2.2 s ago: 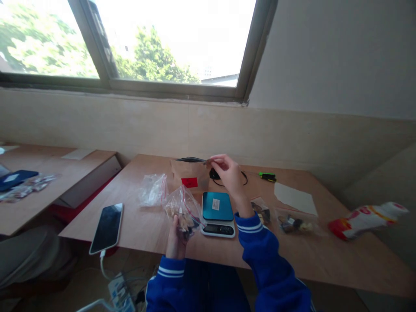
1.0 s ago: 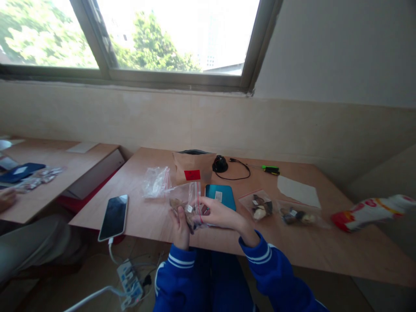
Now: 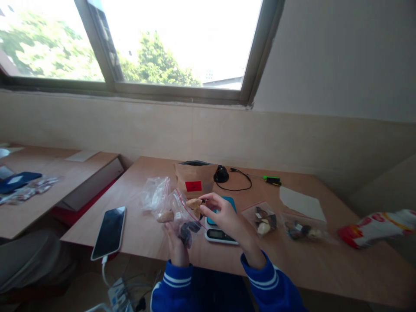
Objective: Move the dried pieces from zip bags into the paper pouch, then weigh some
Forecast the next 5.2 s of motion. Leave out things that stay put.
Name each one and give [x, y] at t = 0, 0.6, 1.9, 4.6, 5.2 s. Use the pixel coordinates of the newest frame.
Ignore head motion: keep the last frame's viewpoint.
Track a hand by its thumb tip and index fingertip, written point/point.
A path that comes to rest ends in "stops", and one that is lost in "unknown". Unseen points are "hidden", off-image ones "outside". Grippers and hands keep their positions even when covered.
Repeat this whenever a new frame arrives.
clear zip bag: [180, 217] [176, 216] [175, 217] [188, 222] [193, 234]
tan dried slice: [194, 204] [194, 159] hidden hidden hidden
left hand: [168, 223]/[182, 223] [163, 222]/[179, 222] [162, 223]/[179, 222] [178, 219]/[186, 215] [179, 217]/[188, 217]
right hand: [200, 208]/[198, 201] [197, 160]/[193, 157] [200, 166]/[195, 168] [190, 238]/[186, 241] [185, 259]/[182, 249]

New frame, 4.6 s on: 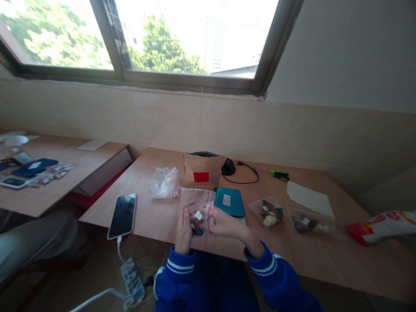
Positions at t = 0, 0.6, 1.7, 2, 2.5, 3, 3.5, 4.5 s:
brown paper pouch with red label: [203, 170] [203, 170] [203, 170] [204, 169] [203, 178] [203, 181] [209, 172] [208, 180]
clear zip bag: [197, 211] [202, 221] [166, 183] stops
clear zip bag: [268, 212] [268, 212] [268, 212] [268, 212] [268, 212] [268, 212] [268, 211] [227, 267]
brown dried pieces: hidden [199, 233] [219, 163] [208, 146] [209, 170] hidden hidden hidden
left hand: [188, 207]/[194, 204] [188, 205]/[196, 206] [176, 183]/[172, 176] [192, 162]/[192, 150] [208, 188]/[208, 190] [203, 187]/[205, 185] [208, 181]/[203, 168] [229, 247]/[223, 257]
right hand: [199, 225]/[196, 227] [195, 243]/[192, 234] [222, 162]/[220, 160] [211, 143]/[209, 144] [211, 172]/[206, 166] [231, 177]/[222, 177] [262, 216]/[261, 204] [236, 263]/[227, 241]

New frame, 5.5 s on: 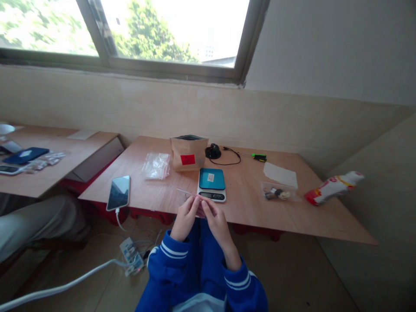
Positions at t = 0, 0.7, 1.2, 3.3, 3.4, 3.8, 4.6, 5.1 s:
clear zip bag: [194, 205] [197, 205] [194, 203] [199, 196] [196, 193] [191, 189] [187, 187] [173, 187]
tan and dark dried pieces: hidden hidden hidden hidden hidden [196, 187] [203, 145] [189, 133]
left hand: [202, 199]/[203, 202] [204, 201]/[206, 205] [201, 199]/[202, 208] [190, 191]/[202, 187] [188, 191]/[200, 187] [186, 185]/[193, 182] [177, 185]/[187, 187] [164, 187]/[173, 187]
right hand: [203, 202]/[197, 196] [206, 203]/[200, 198] [202, 204]/[198, 196] [208, 192]/[205, 192] [205, 194]/[200, 193] [197, 192]/[187, 179] [202, 152]/[200, 143] [191, 137]/[185, 128]

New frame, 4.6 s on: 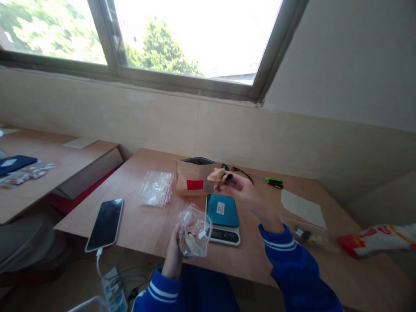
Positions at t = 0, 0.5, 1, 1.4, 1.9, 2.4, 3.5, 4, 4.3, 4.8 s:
clear zip bag: [194, 232] [176, 231] [175, 229] [176, 228] [191, 226] [198, 248] [184, 239] [176, 240] stops
tan and dark dried pieces: [219, 177] [200, 158] [207, 149] hidden hidden hidden hidden hidden hidden hidden
pale and brown dried strips: hidden hidden hidden hidden hidden [202, 250] [217, 175] [202, 154] [203, 150] [203, 150]
left hand: [180, 223]/[192, 223] [163, 224]/[175, 222] [164, 223]/[175, 223] [165, 220]/[176, 220] [181, 217]/[191, 213] [185, 226]/[195, 229] [164, 227]/[177, 220] [156, 229]/[174, 225] stops
right hand: [219, 188]/[214, 174] [202, 163]/[196, 151] [204, 154]/[204, 145] [211, 162]/[205, 158] [198, 239]/[189, 223] [195, 268]/[188, 233] [219, 175]/[219, 170] [205, 153]/[203, 154] [206, 148]/[204, 148] [208, 148]/[208, 146]

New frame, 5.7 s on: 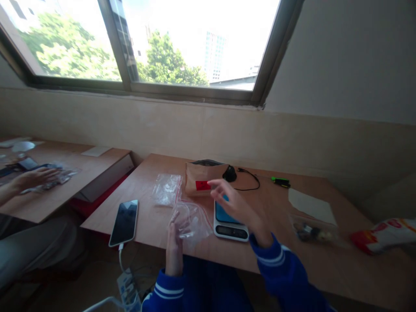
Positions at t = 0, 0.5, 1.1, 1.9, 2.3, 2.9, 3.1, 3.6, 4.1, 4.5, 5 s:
clear zip bag: [192, 224] [197, 225] [180, 200] [168, 188] [168, 188] [168, 192] stops
clear zip bag: [314, 232] [314, 232] [314, 232] [314, 232] [326, 238] outside outside outside outside outside outside
left hand: [175, 222]/[178, 213] [181, 225]/[183, 213] [172, 186]/[172, 196] [181, 194]/[175, 184] [175, 194]/[172, 185] [260, 261]/[254, 241] [254, 264]/[250, 260] [236, 262]/[227, 267] [229, 262]/[215, 273] [228, 271]/[221, 278] [245, 286]/[234, 295]
right hand: [211, 195]/[208, 185] [209, 240]/[210, 226] [213, 241]/[208, 243] [297, 247]/[293, 243] [303, 236]/[303, 232] [294, 248]/[291, 244] [273, 243]/[269, 239] [240, 269]/[235, 256] [224, 281]/[224, 276] [229, 280]/[226, 278] [283, 251]/[281, 256]

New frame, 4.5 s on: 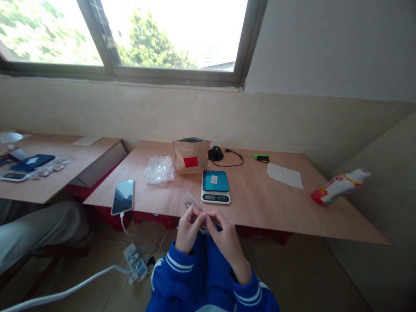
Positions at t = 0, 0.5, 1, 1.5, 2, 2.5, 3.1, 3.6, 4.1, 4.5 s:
clear zip bag: [200, 213] [229, 208] [211, 205] [203, 198] [198, 194] [192, 190] [189, 192] [188, 188] [187, 185] [185, 185]
dark dried piece: hidden hidden hidden [209, 198] [203, 188] [194, 134] hidden hidden hidden hidden
dark dried slice: hidden hidden hidden hidden hidden hidden hidden hidden [196, 186] [195, 131]
left hand: [205, 213]/[201, 220] [217, 220]/[209, 227] [201, 202]/[204, 194] [193, 191]/[201, 187] unknown
right hand: [206, 218]/[204, 219] [246, 196]/[246, 201] [227, 190]/[228, 186] [201, 202]/[194, 191] [197, 194]/[194, 189] [195, 131]/[194, 132] [189, 133]/[187, 133] [201, 168]/[195, 171] [198, 184]/[194, 183] [200, 130]/[198, 129]

